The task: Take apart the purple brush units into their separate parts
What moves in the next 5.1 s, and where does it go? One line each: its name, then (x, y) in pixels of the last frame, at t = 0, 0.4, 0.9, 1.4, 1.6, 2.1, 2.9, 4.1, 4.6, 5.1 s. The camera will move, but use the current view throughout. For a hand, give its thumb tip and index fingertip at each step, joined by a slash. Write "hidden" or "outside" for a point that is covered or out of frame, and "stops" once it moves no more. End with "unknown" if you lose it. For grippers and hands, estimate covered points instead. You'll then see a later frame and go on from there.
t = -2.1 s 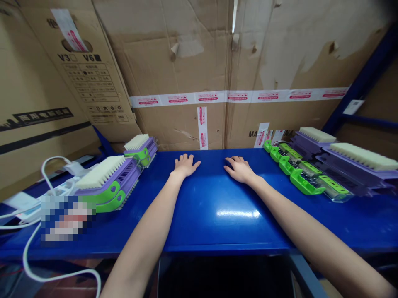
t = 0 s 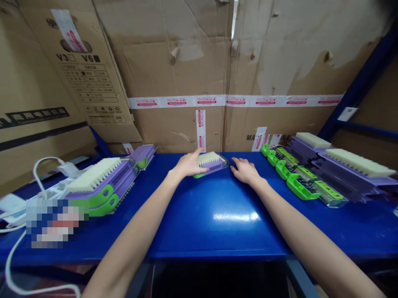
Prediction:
purple brush body with white bristles: (210, 163) (213, 166) (213, 165) (210, 168) (209, 168) (207, 166) (198, 164) (200, 161) stops
clear plastic cap: (224, 162) (229, 172) (221, 177) (225, 171) (223, 172) (222, 168) (224, 166) stops
small white and green brush insert: hidden (227, 172) (219, 176) (223, 170) (222, 171) (220, 168) (211, 163) (216, 160) stops
thin screwdriver: hidden hidden hidden (244, 162) (244, 162) (244, 162) (244, 162) hidden (238, 153) (235, 154)
green plastic end cap: (198, 175) (198, 165) hidden hidden hidden hidden hidden (185, 156) stops
left hand: (208, 170)/(204, 150) (202, 171)/(198, 153) (208, 174)/(206, 155) (210, 178)/(207, 153) (210, 177)/(209, 153) (210, 176)/(209, 160) (205, 174)/(200, 153) (209, 170)/(206, 155) stops
right hand: (233, 166)/(232, 159) (235, 164)/(229, 153) (219, 169)/(224, 157) (219, 179)/(217, 157) (219, 179)/(214, 156) (221, 177)/(212, 152) (223, 166)/(229, 151) (237, 173)/(237, 163) (243, 149)/(240, 147) (240, 150)/(235, 145)

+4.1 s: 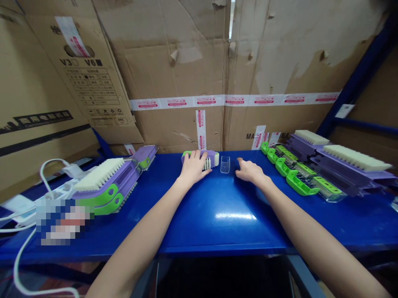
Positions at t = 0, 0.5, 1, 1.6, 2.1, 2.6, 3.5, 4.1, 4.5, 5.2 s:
thin screwdriver: hidden (238, 152) (235, 152) (234, 152) (234, 154) (232, 158) (231, 160) (233, 159) (231, 161) (229, 163)
left hand: (210, 169)/(207, 154) (210, 169)/(206, 154) (211, 169)/(206, 153) (210, 168)/(206, 153) (210, 165)/(206, 156) (210, 165)/(205, 154) (214, 159)/(214, 154) stops
right hand: (237, 171)/(237, 161) (242, 147)/(240, 145) (240, 148)/(234, 144) (237, 148)/(234, 148) (239, 146)/(234, 151) (236, 155)/(233, 155) (235, 158)/(229, 156) (237, 156)/(232, 155) (235, 157)/(229, 157) (233, 160)/(227, 158)

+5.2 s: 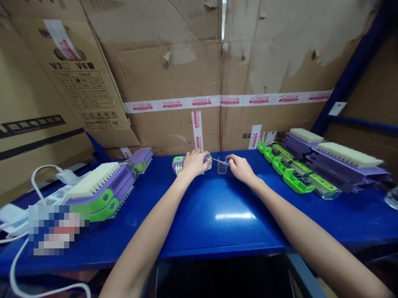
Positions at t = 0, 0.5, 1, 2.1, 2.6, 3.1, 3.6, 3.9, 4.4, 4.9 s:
small white and green brush insert: (209, 163) (210, 163) (210, 163) (213, 161) (223, 155) (223, 161) (223, 166) stops
thin screwdriver: (226, 163) (237, 158) (240, 160) (244, 170) stops
left hand: (211, 160)/(209, 156) (212, 161)/(209, 156) (212, 162)/(208, 155) (211, 164)/(212, 157) (215, 165)/(210, 153) (214, 167)/(210, 155) (214, 168)/(209, 156) stops
right hand: (230, 160)/(224, 158) (242, 155)/(239, 154) (245, 157)/(243, 156) (213, 162)/(211, 153) (225, 151)/(227, 145) (223, 152)/(225, 153) (221, 158)/(221, 159) (217, 162)/(218, 152) (219, 173)/(218, 155) (219, 167)/(217, 154)

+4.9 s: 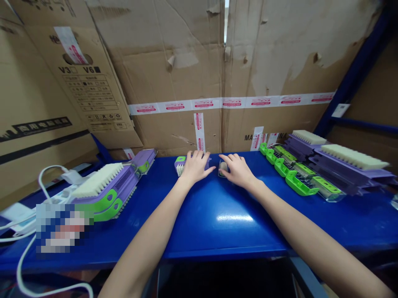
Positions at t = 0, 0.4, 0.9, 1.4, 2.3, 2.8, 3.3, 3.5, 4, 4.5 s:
purple brush body with white bristles: (193, 165) (193, 165) (193, 164) (203, 164) (209, 165) (210, 166) stops
green plastic end cap: (180, 160) (180, 160) (181, 160) (190, 158) (188, 161) hidden hidden hidden hidden hidden
left hand: (214, 167)/(209, 153) (213, 167)/(207, 154) (213, 167)/(209, 155) (222, 173)/(220, 156) (220, 176)/(216, 155) (213, 170)/(205, 161) (215, 171)/(208, 162) (215, 172)/(208, 163) (217, 174)/(216, 164) (213, 173)/(208, 158)
right hand: (221, 169)/(219, 156) (223, 168)/(221, 156) (228, 163)/(222, 153) (223, 161)/(217, 158) (217, 169)/(214, 153) (219, 169)/(215, 153) (222, 168)/(216, 154) (223, 169)/(216, 154) (217, 173)/(215, 156) (219, 171)/(215, 157)

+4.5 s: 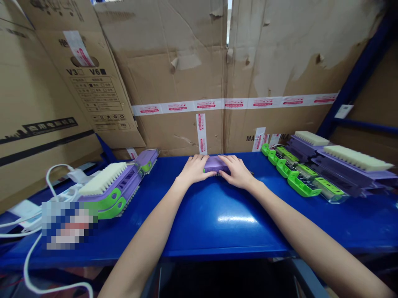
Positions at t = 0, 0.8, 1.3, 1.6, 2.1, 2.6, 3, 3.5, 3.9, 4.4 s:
green plastic end cap: hidden hidden hidden hidden (203, 175) (195, 163) (194, 164) (194, 165) (196, 166) (192, 171)
left hand: (215, 173)/(210, 159) (211, 176)/(213, 153) (210, 179)/(211, 152) (212, 179)/(211, 154) (207, 177)/(207, 151) (204, 171)/(199, 153) (202, 173)/(197, 157) (202, 172)/(198, 160) (205, 169)/(205, 165) (189, 154)/(187, 154)
right hand: (221, 171)/(217, 157) (222, 173)/(218, 154) (223, 173)/(217, 153) (223, 173)/(218, 151) (222, 174)/(219, 153) (223, 173)/(222, 153) (223, 172)/(223, 152) stops

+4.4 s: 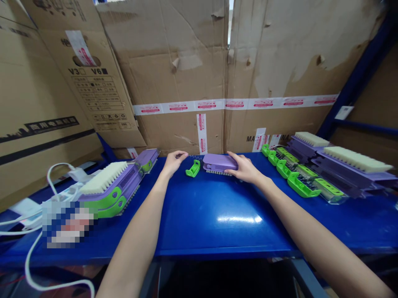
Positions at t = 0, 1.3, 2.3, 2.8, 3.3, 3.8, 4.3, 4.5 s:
metal wire spring: (195, 157) (214, 154) (215, 160) (215, 159) (217, 159) (216, 158) (186, 152) (185, 144)
left hand: (189, 153)/(188, 154) (201, 148)/(198, 153) (206, 154)/(202, 158) (205, 152)/(202, 163) (210, 159)/(207, 155) (206, 148)/(204, 158) (185, 137)/(187, 146) (177, 137)/(183, 143)
right hand: (225, 170)/(226, 152) (228, 159)/(225, 148) (226, 157)/(228, 146) (225, 158)/(229, 146) (228, 155)/(231, 145) stops

